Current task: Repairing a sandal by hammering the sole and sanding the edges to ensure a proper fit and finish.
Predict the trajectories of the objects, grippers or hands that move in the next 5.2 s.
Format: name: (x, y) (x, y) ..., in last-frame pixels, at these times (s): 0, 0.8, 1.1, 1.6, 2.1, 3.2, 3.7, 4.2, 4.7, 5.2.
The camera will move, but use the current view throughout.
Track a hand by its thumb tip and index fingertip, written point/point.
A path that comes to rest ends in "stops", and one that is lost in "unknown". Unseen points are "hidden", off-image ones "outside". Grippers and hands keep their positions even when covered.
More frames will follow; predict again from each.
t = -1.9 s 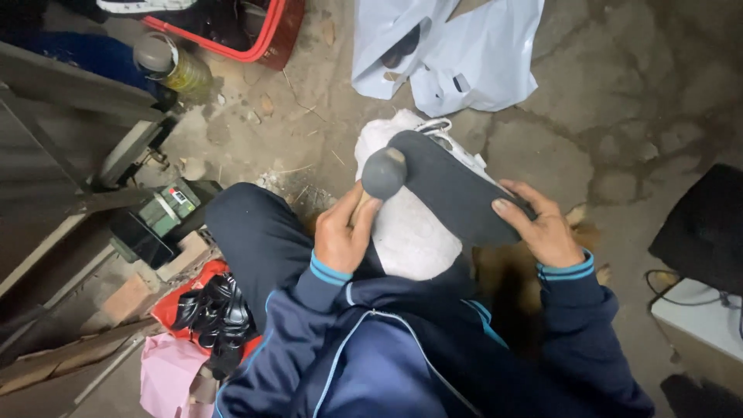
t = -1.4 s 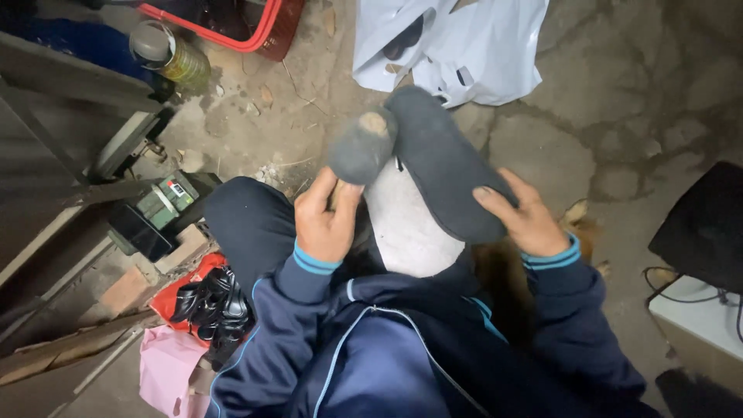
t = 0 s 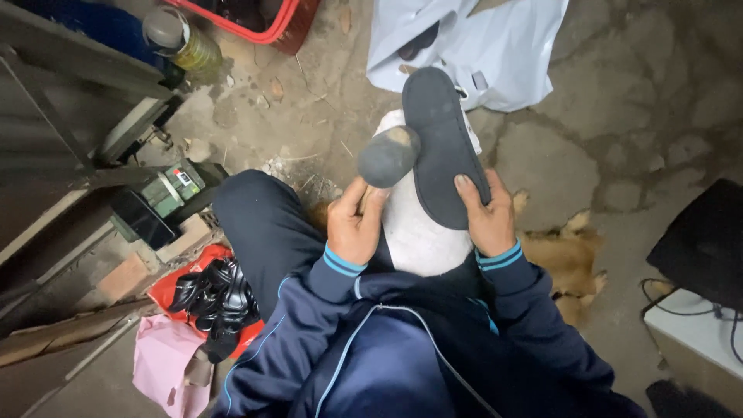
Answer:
black rubber mallet with wooden handle: (382, 166) (380, 173) (403, 177) (402, 178) (406, 181) (413, 195) (390, 176) (398, 176) (401, 181) (397, 174)
sandal with black sole: (442, 149) (438, 117) (444, 117) (463, 111) (472, 115) (475, 122) (488, 114) (501, 122) (507, 130) (500, 144)
left hand: (384, 189)/(378, 204) (383, 195)/(380, 201) (390, 198)/(390, 185) (393, 200)/(390, 189) (401, 200)/(397, 177) (406, 213)/(406, 189) (385, 200)/(384, 202) (391, 200)/(389, 199) (390, 202)/(392, 204) (393, 196)/(390, 178)
right hand: (457, 177)/(487, 172) (458, 144)/(472, 142) (456, 144)/(488, 143) (463, 141)/(494, 143) (445, 145)/(476, 130) (510, 78)/(517, 76) (529, 74)/(552, 53) (549, 91)/(583, 80) (564, 112)/(583, 110) (549, 139)/(583, 140)

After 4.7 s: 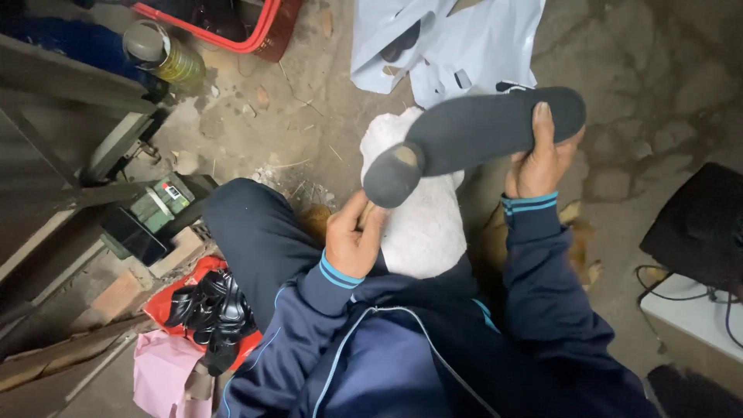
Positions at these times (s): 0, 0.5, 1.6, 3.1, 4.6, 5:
black rubber mallet with wooden handle: (387, 185) (383, 177) (405, 193) (377, 160) (382, 165) (371, 171)
sandal with black sole: (490, 128) (484, 142) (471, 172) (431, 146) (423, 117) (428, 120)
left hand: (377, 206)/(380, 208) (380, 200)/(377, 182) (396, 210)/(393, 183) (370, 186)/(366, 174) (375, 190)/(371, 173) (366, 196)/(367, 191)
right hand: (544, 107)/(563, 104) (530, 135)/(565, 134) (492, 213)/(518, 173) (442, 188)/(474, 149) (415, 98)/(438, 80) (417, 94)/(442, 79)

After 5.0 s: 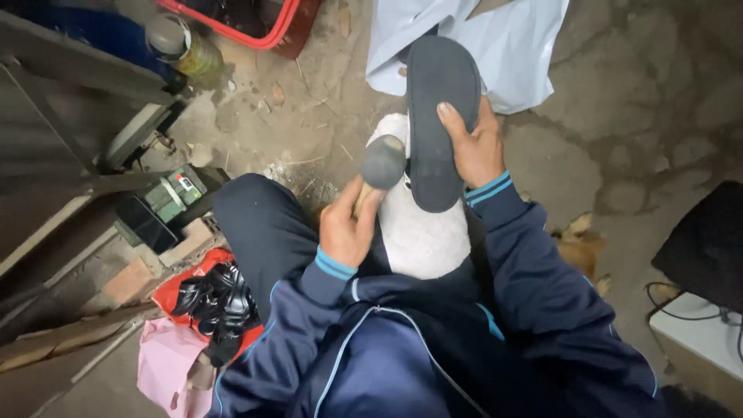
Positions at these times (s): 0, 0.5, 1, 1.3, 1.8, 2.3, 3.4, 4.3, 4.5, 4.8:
black rubber mallet with wooden handle: (380, 171) (393, 184) (399, 202) (394, 197) (382, 179) (412, 201) (410, 199) (412, 198) (399, 187) (407, 193)
sandal with black sole: (440, 121) (440, 120) (451, 120) (467, 91) (462, 96) (467, 100) (488, 121) (494, 118) (472, 124) (476, 126)
left hand: (373, 195)/(375, 190) (384, 205)/(380, 186) (382, 224)/(384, 217) (384, 219)/(384, 200) (377, 207)/(369, 213) (400, 218)/(400, 190) (394, 215)/(395, 190) (397, 217)/(397, 190) (385, 210)/(389, 193) (394, 213)/(393, 190)
right hand: (430, 94)/(457, 80) (437, 97)/(469, 83) (452, 103)/(481, 86) (481, 84)/(517, 80) (475, 84)/(482, 76) (475, 84)/(489, 82) (495, 139)/(502, 156) (489, 135)/(493, 151) (467, 141)/(498, 121) (468, 147)/(499, 125)

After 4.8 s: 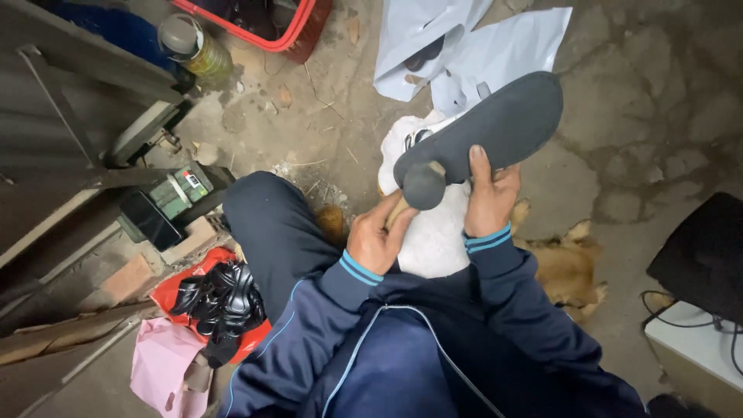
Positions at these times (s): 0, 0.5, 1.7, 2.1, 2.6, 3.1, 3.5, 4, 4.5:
black rubber mallet with wooden handle: (419, 192) (425, 197) (406, 169) (408, 188) (413, 182) (404, 167) (410, 188) (420, 199) (425, 207)
sandal with black sole: (485, 130) (479, 142) (459, 166) (455, 173) (456, 148) (444, 144) (448, 145) (448, 147) (455, 149)
left hand: (406, 211)/(405, 189) (414, 215)/(413, 190) (390, 193)/(387, 183) (398, 205)/(396, 183) (398, 203)/(398, 178) (396, 193)/(395, 173) (401, 205)/(402, 181) (410, 217)/(407, 190) (411, 222)/(412, 199)
right hand: (478, 150)/(507, 130) (449, 155)/(465, 106) (442, 147)/(456, 127) (445, 151)/(463, 128) (454, 137)/(473, 103) (444, 130)/(466, 101) (446, 129)/(467, 103) (450, 129)/(470, 105) (455, 128)/(474, 106)

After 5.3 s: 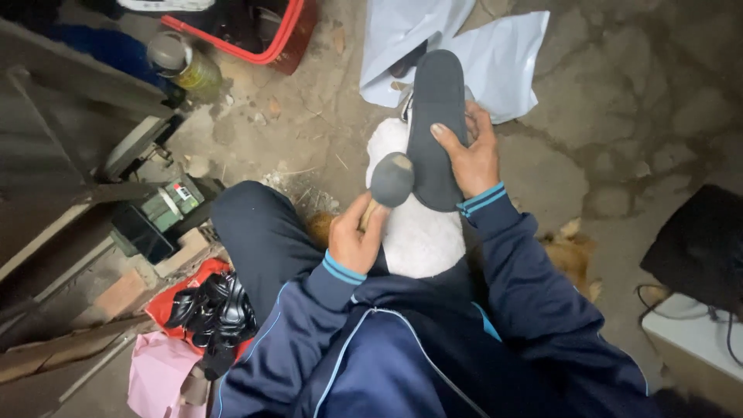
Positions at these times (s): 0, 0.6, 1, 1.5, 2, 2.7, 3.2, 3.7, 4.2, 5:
black rubber mallet with wooden handle: (389, 187) (394, 188) (409, 198) (411, 198) (403, 198) (406, 206) (386, 180) (395, 197) (414, 207) (410, 205)
sandal with black sole: (438, 131) (439, 128) (441, 131) (441, 131) (451, 137) (464, 145) (462, 122) (465, 127) (472, 133) (470, 134)
left hand: (378, 205)/(382, 204) (386, 208)/(387, 185) (396, 216)/(396, 192) (400, 216)/(400, 191) (393, 216)/(391, 193) (394, 220)/(396, 199) (379, 200)/(375, 207) (387, 212)/(383, 197) (401, 222)/(397, 197) (399, 219)/(396, 195)
right hand: (431, 120)/(464, 96) (433, 127)/(468, 98) (436, 129)/(474, 104) (444, 87)/(463, 75) (458, 90)/(475, 81) (485, 101)/(504, 96) (486, 82)/(527, 83) (491, 86)/(539, 98) (482, 95)/(535, 100) (489, 102)/(547, 112)

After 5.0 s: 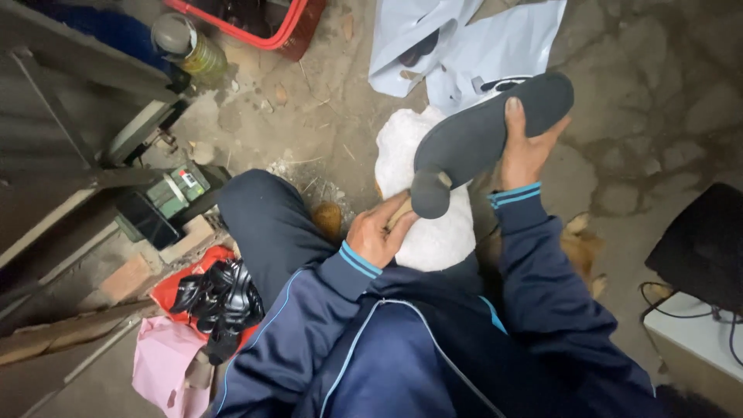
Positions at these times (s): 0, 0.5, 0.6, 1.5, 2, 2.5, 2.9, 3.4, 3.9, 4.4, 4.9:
black rubber mallet with wooden handle: (426, 200) (428, 197) (426, 198) (416, 179) (414, 183) (400, 152) (401, 162) (414, 175) (412, 180) (412, 174) (411, 185)
sandal with black sole: (489, 130) (491, 127) (493, 126) (505, 125) (502, 147) (469, 140) (452, 138) (460, 146) (451, 139) stops
left hand: (415, 213)/(412, 189) (414, 214)/(413, 191) (414, 215)/(414, 193) (407, 202)/(403, 187) (406, 204)/(400, 190) (394, 178)/(393, 179) (397, 189)/(389, 171) (402, 195)/(401, 170) (402, 196)/(397, 174) (404, 197)/(399, 172) (404, 204)/(396, 177)
right hand: (512, 98)/(570, 112) (532, 94)/(543, 87) (534, 102)/(549, 73) (558, 100)/(570, 104) (560, 146)/(574, 144) (510, 162)/(531, 161) (484, 164)/(510, 164) (482, 182)/(518, 134) (456, 172)/(484, 131) (458, 171)/(488, 131) (463, 170)/(490, 136)

